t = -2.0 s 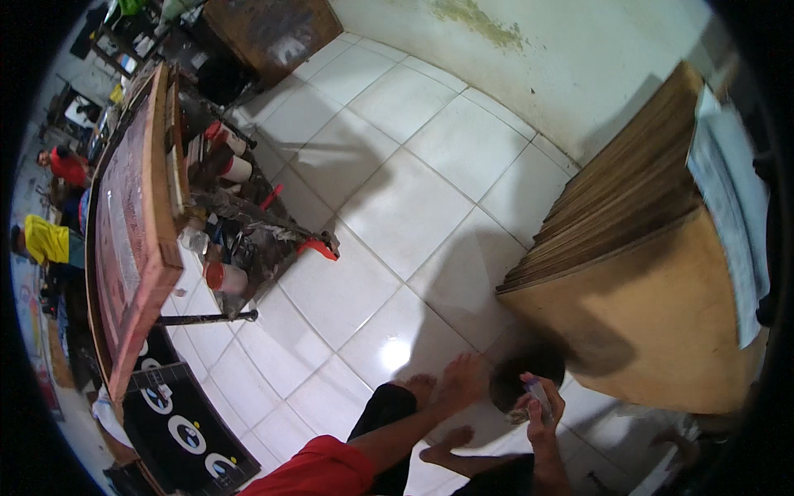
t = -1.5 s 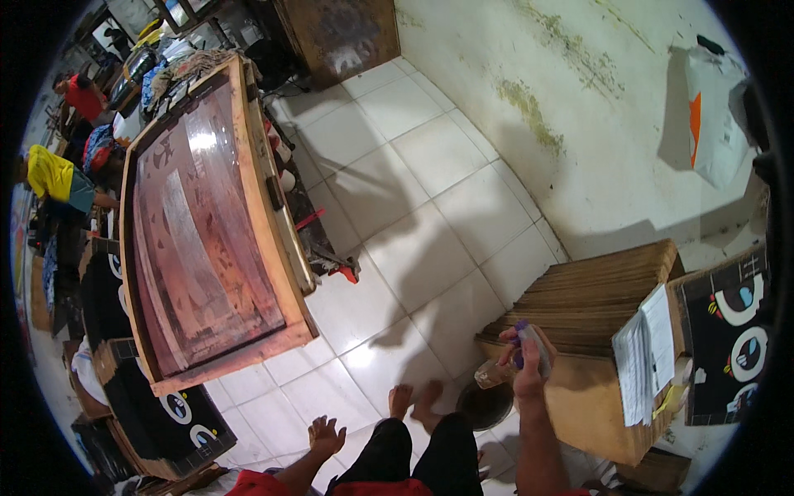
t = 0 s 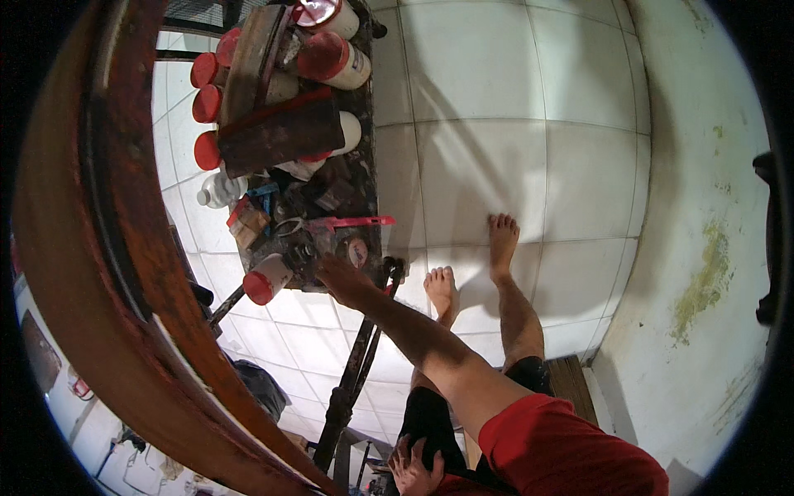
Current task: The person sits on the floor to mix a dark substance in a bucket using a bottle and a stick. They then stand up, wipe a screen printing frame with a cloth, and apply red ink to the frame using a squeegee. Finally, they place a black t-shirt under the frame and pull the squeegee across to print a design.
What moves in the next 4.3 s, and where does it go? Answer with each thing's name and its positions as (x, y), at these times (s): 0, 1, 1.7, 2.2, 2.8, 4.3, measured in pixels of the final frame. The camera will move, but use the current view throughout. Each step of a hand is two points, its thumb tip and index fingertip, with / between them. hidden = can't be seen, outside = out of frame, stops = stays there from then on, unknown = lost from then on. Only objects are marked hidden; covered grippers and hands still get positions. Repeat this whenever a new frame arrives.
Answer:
stained beige rag: hidden hidden hidden (88, 34) hidden (40, 265)
wooden screen printing frame: (112, 273) (112, 273) (151, 329) (153, 372) (141, 474) (137, 485)
left hand: (439, 455)/(421, 437) (356, 471)/(364, 458) (339, 475)/(355, 464) (324, 481)/(341, 479) outside outside

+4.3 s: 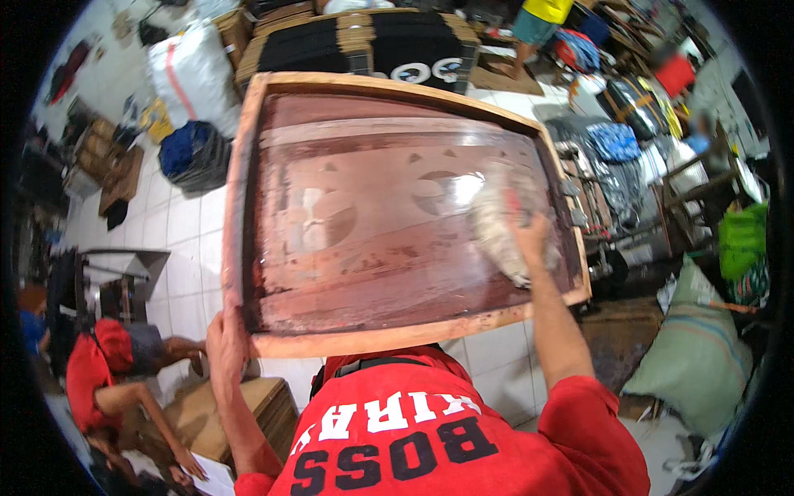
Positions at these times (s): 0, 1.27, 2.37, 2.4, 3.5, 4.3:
stained beige rag: (509, 221) (517, 237) hidden hidden hidden (556, 259)
wooden screen printing frame: (397, 213) (389, 211) (426, 234) (423, 233) (417, 226) (424, 214)
left hand: (226, 299)/(240, 326) (239, 297)/(253, 315) (175, 295)/(186, 315) (176, 294)/(186, 314) (194, 295)/(199, 328) (191, 298)/(200, 323)
right hand: (494, 211)/(518, 204) (492, 222)/(517, 207) (501, 326)/(488, 314) (495, 310)/(484, 299) (431, 265)/(435, 259) (573, 259)/(567, 262)

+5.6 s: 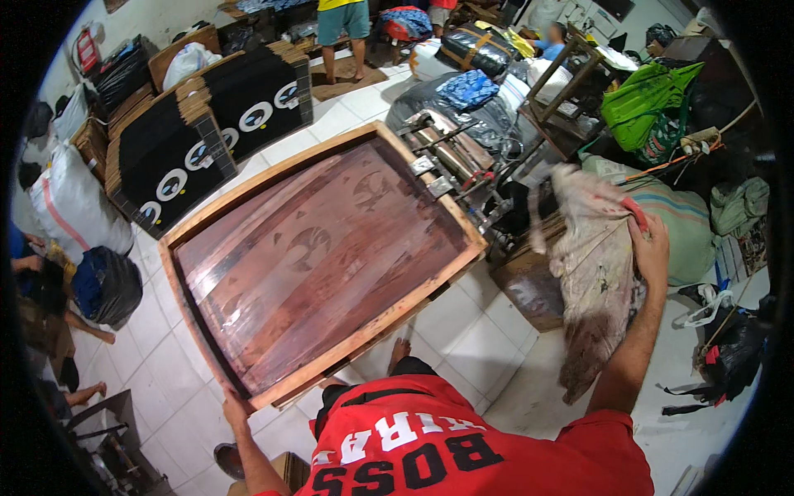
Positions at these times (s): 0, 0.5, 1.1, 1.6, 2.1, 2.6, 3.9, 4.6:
stained beige rag: (593, 273) (553, 111) (469, 182) stops
left hand: (223, 385)/(239, 400) (263, 416)/(260, 430) (340, 384)/(347, 383) (411, 372)/(414, 377) (454, 360)/(452, 363) (493, 353)/(489, 356) (446, 418)/(444, 418) (483, 350)/(475, 353)
right hand: (635, 221)/(640, 213) (617, 91)/(609, 78) (514, 239)/(512, 236) (494, 220)/(482, 227) (492, 212)/(480, 223) (479, 207)/(470, 221) (506, 253)/(505, 255) (494, 236)/(494, 239)

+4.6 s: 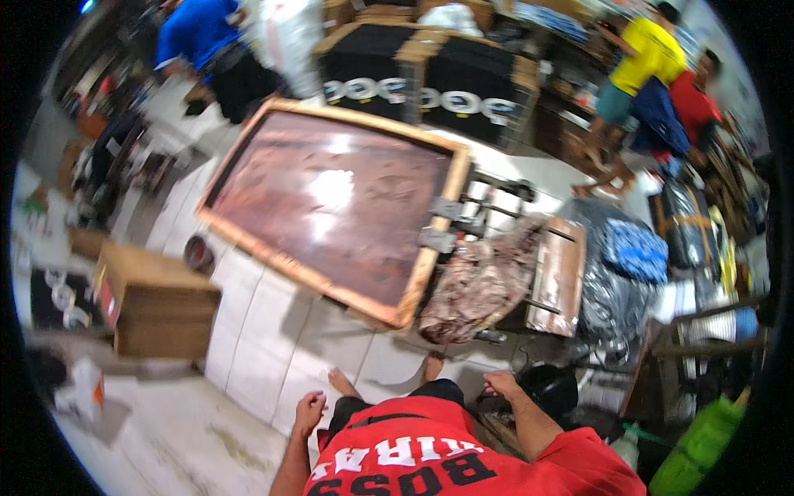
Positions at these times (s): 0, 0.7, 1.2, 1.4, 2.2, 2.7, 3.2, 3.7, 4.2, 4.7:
white jar of red ink: hidden hidden (321, 215) (321, 215) (309, 237) (292, 291) (278, 286) stops
red jar lid: hidden hidden (322, 208) (322, 208) (323, 233) (287, 284) (350, 234) stops
small flat ink-stained squeegee: hidden hidden hidden hidden hidden hidden (358, 265) (358, 265) (357, 251) (345, 252)
left hand: (323, 397)/(323, 393) (312, 421)/(312, 420) (289, 384)/(289, 384) (271, 323)/(268, 317) (290, 287)/(278, 274) (300, 304)/(285, 279) (290, 297)/(268, 279) stops
right hand: (482, 374)/(482, 379) (375, 428)/(379, 429) (351, 304)/(356, 306) (337, 232)/(347, 221) (321, 239)/(336, 216) (291, 291)/(295, 264) (348, 238)/(357, 227) (367, 280)/(375, 258) (373, 246)/(376, 237) (363, 244)/(357, 237)

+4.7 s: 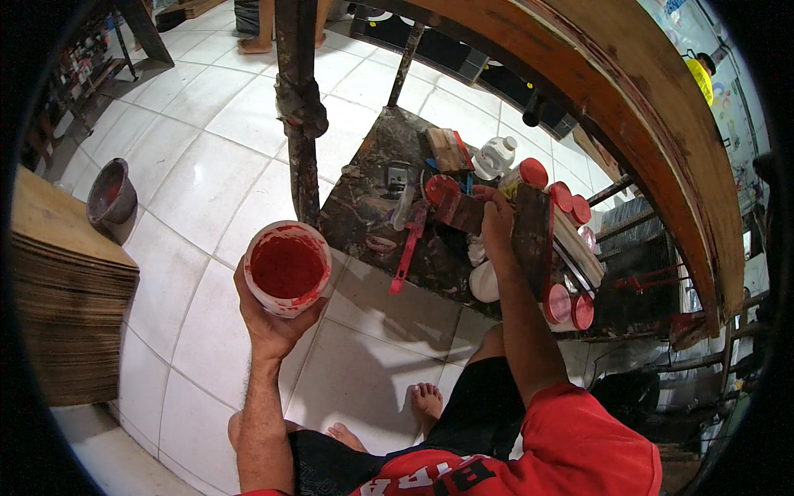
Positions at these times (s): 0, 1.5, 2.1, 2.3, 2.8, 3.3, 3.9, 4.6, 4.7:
white jar of red ink: (288, 267) outside hidden hidden hidden hidden hidden hidden hidden
pink plastic spatula: (408, 248) (637, 187) (688, 185) (687, 192) (674, 188) (726, 121) hidden hidden hidden
small flat ink-stained squeegee: (463, 212) hidden (711, 285) (709, 296) (667, 197) (703, 91) stops
right hand: (486, 204)/(473, 190) (684, 334)/(665, 333) (700, 237)/(685, 255) (699, 244)/(686, 256) (673, 204)/(660, 215) (742, 194)/(731, 188) unknown

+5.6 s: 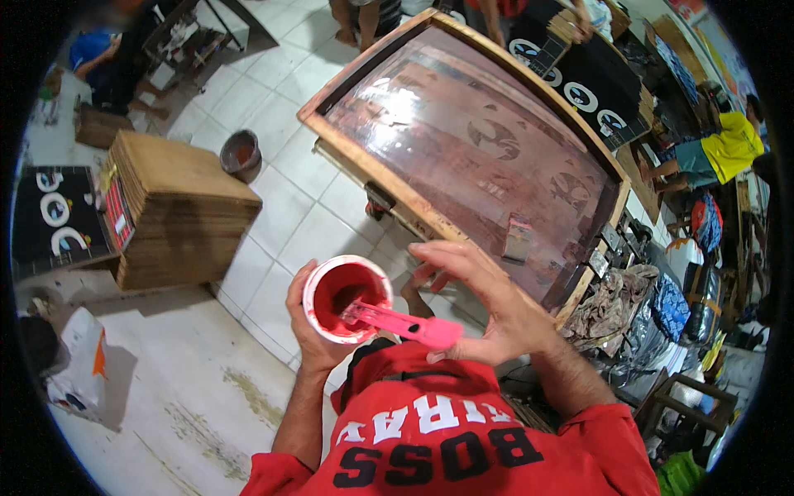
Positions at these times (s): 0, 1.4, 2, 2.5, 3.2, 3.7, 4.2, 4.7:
spray bottle with purple nozzle: hidden (395, 256) (349, 335) (346, 356) (349, 343) (358, 317) (376, 285) (328, 250)
white jar of red ink: (347, 299) (327, 331) (318, 348) (315, 362) (312, 350) (316, 331) (327, 302) (293, 265)
pink plastic spatula: (399, 322) (361, 332) (356, 363) (355, 377) (352, 366) (360, 346) (374, 319) (327, 287)
left hand: (377, 328)/(308, 271) (348, 333)/(302, 322) (333, 366)/(291, 327) (332, 376)/(286, 340) (330, 366)/(281, 327) (335, 348)/(283, 307) (344, 322)/(295, 274) (304, 283)/(273, 232)
right hand: (435, 333)/(417, 268) (392, 253)/(392, 244) (339, 348)/(347, 334) (336, 369)/(349, 351) (338, 358)/(349, 339) (349, 329)/(357, 311) (363, 298)/(375, 279) (314, 259)/(333, 250)

